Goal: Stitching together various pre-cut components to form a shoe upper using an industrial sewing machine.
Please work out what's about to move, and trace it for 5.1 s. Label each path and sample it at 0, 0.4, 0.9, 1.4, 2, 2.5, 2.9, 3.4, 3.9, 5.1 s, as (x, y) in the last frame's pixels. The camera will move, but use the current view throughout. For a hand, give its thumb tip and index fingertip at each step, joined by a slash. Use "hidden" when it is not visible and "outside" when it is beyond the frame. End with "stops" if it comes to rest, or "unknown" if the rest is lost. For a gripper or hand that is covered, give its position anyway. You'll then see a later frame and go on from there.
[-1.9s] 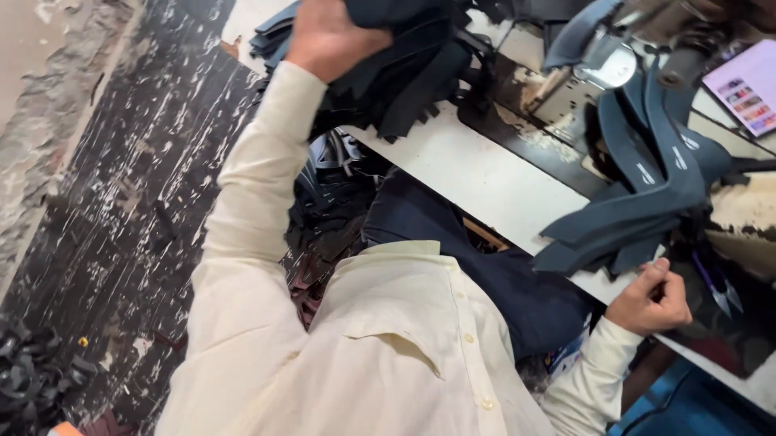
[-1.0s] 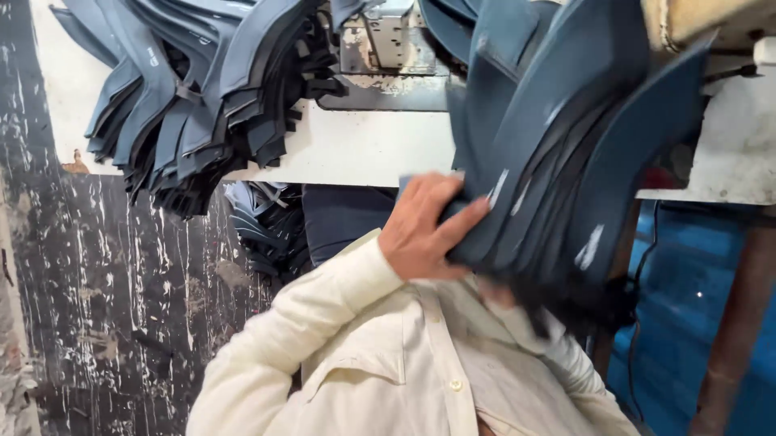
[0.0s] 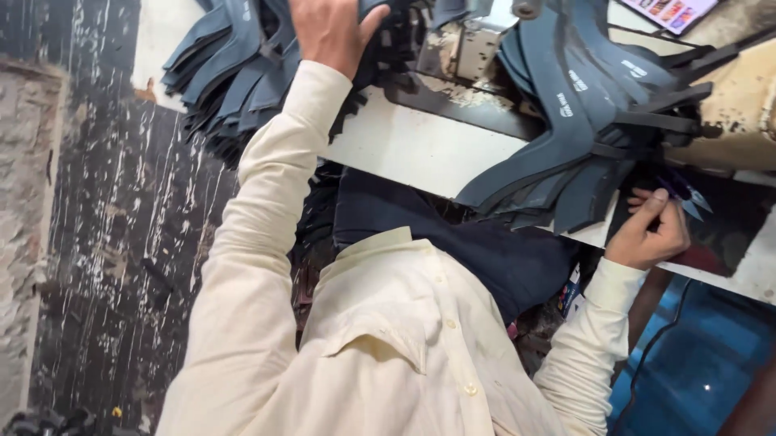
bundle of blue-grey shoe upper pieces: hidden (347, 39) (349, 47) (294, 61) (599, 228) (638, 122) stops
V-shaped blue-grey shoe upper piece: hidden hidden hidden hidden hidden hidden hidden (683, 199) (499, 139) (486, 86)
left hand: (379, 15)/outside (363, 71)/(316, 30) (331, 84)/(309, 28) (239, 13)/(236, 31) (499, 261)/(567, 240) (594, 216)/(560, 125) (418, 115)/(392, 51) (368, 33)/outside (479, 87)/(478, 32) (475, 90)/(483, 19)
right hand: (668, 190)/(643, 194) (659, 192)/(637, 193) (658, 193)/(635, 194) (661, 193)/(640, 196) (683, 262)/(625, 207) (654, 192)/(684, 168) (605, 122)/(649, 86) (652, 166)/(692, 156) (519, 72)/(532, 42) (526, 43)/(530, 23)

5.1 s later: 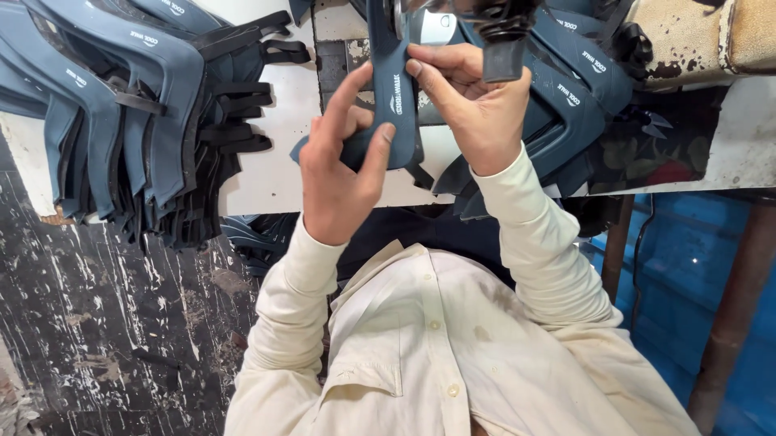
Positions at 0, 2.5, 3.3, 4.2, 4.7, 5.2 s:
V-shaped blue-grey shoe upper piece: (395, 127) (394, 14) (388, 39) (405, 35) (379, 25) hidden
V-shaped blue-grey shoe upper piece: hidden (585, 110) (585, 110) (587, 110) (439, 152) (448, 166)
left hand: (386, 133)/(363, 68) (393, 13)/outside (398, 58)/(385, 24) (393, 70)/(369, 4) (404, 123)/(366, 71) (397, 80)/(373, 36)
right hand: (419, 68)/(415, 46) (758, 139)/(754, 132) (423, 63)/(420, 38) (558, 101)/(588, 63) (432, 164)/(456, 127) (422, 68)/(420, 44)

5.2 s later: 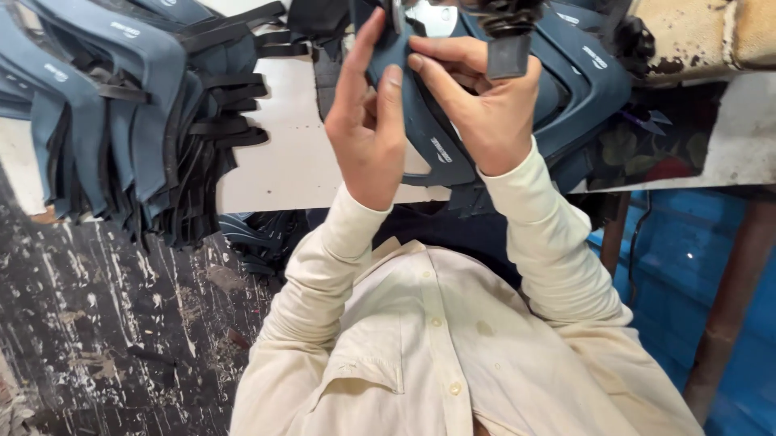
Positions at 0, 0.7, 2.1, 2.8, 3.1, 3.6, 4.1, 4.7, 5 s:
V-shaped blue-grey shoe upper piece: (446, 163) (395, 121) (397, 28) (369, 15) (372, 7) (382, 40) (400, 66) (383, 7) (361, 15)
V-shaped blue-grey shoe upper piece: (610, 82) (610, 82) (610, 82) (610, 82) (610, 82) (610, 82) (610, 82) (613, 70) (592, 155)
left hand: (394, 75)/(369, 29) (381, 116)/(359, 59) (380, 12)/outside (372, 16)/outside (392, 14)/outside (397, 58)/(382, 18) (404, 137)/(364, 78) (379, 39)/outside (371, 79)/(359, 35)
right hand: (419, 62)/(418, 38) (421, 60)/(416, 38) (674, 108)/(673, 95) (693, 156)/(700, 135) (622, 151)/(634, 114) (421, 67)/(419, 40) (426, 61)/(423, 41) (573, 62)/(608, 31) (542, 142)/(591, 112)

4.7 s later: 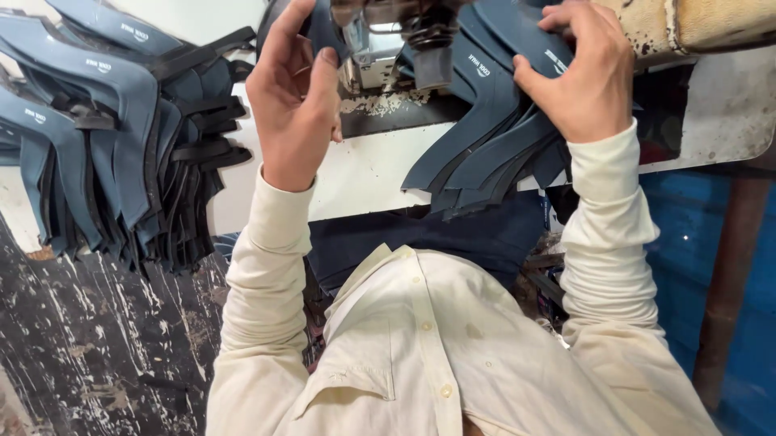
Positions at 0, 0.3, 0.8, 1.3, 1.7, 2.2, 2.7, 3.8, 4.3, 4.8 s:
V-shaped blue-grey shoe upper piece: (325, 30) (305, 40) hidden hidden hidden hidden hidden hidden hidden hidden
V-shaped blue-grey shoe upper piece: (555, 67) (539, 149) (404, 179) (383, 172) (356, 147) (342, 96) (337, 51) (326, 49) (318, 58) (321, 46)
left hand: (328, 59)/outside (324, 97)/(306, 58) (350, 116)/(319, 68) (353, 112)/(301, 56) (352, 150)/(317, 96) (335, 87)/(309, 27) (329, 27)/(318, 25) (321, 33)/(315, 39) (335, 60)/(334, 20) (343, 47)/(343, 15)
right hand: (521, 62)/(548, 30) (496, 141)/(536, 109) (376, 94)/(371, 66) (369, 80)/(361, 59) (374, 77)/(366, 58) stops

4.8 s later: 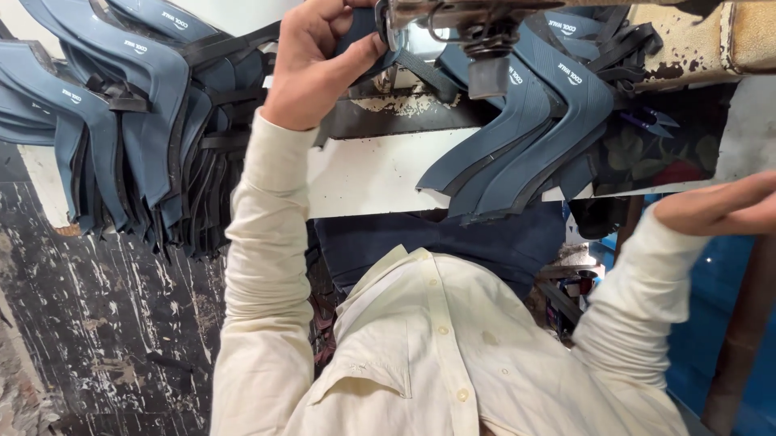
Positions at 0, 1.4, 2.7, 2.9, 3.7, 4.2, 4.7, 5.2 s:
V-shaped blue-grey shoe upper piece: (366, 42) (379, 74) hidden hidden hidden hidden hidden hidden
V-shaped blue-grey shoe upper piece: (589, 103) hidden (439, 188) (434, 183) (384, 111) (383, 55) (393, 57) (383, 58)
left hand: (385, 45)/(389, 13) (380, 113)/(344, 56) (390, 114)/(365, 73) (386, 98)/(362, 57) (374, 104)/(355, 49) (373, 31)/(355, 24) (384, 45)/(381, 17) (368, 37)/(367, 22)
right hand: (742, 182)/(753, 164) (488, 64)/(494, 37) (416, 91)/(412, 70) (414, 85)/(408, 65) (411, 82)/(408, 63) (416, 75)/(412, 61) (636, 78)/(636, 57) (715, 155)/(714, 139)

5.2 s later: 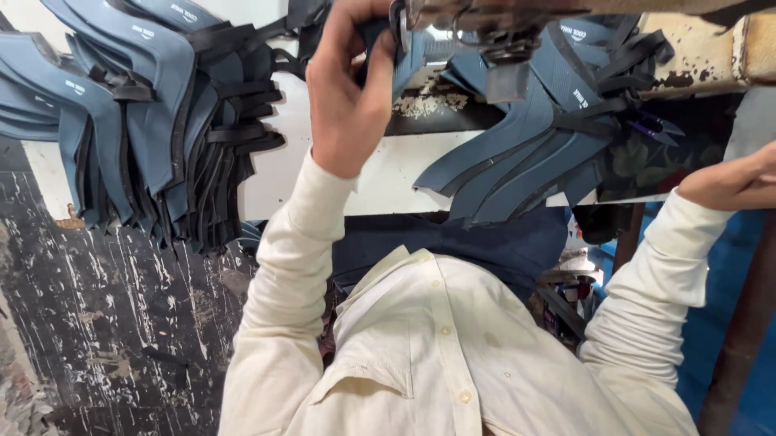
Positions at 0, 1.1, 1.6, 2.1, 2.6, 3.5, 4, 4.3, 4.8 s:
V-shaped blue-grey shoe upper piece: (400, 48) (406, 63) (414, 94) (406, 63) (389, 43) hidden hidden hidden hidden
V-shaped blue-grey shoe upper piece: hidden hidden hidden hidden (521, 156) (441, 169) (398, 130) (403, 92) (399, 48)
left hand: (385, 27)/(385, 12) (413, 80)/(405, 41) (417, 134)/(377, 78) (400, 100)/(370, 34) (397, 91)/(381, 38) (404, 95)/(380, 50) (389, 125)/(370, 72) (395, 81)/(377, 23) (393, 21)/(376, 14)
right hand: (724, 158)/(724, 142) (443, 85)/(444, 65) (435, 79)/(432, 60) (481, 80)/(497, 56) (488, 141)/(525, 108) (430, 86)/(427, 64) (427, 85)/(424, 65) (429, 83)/(429, 68) (438, 69)/(432, 54)

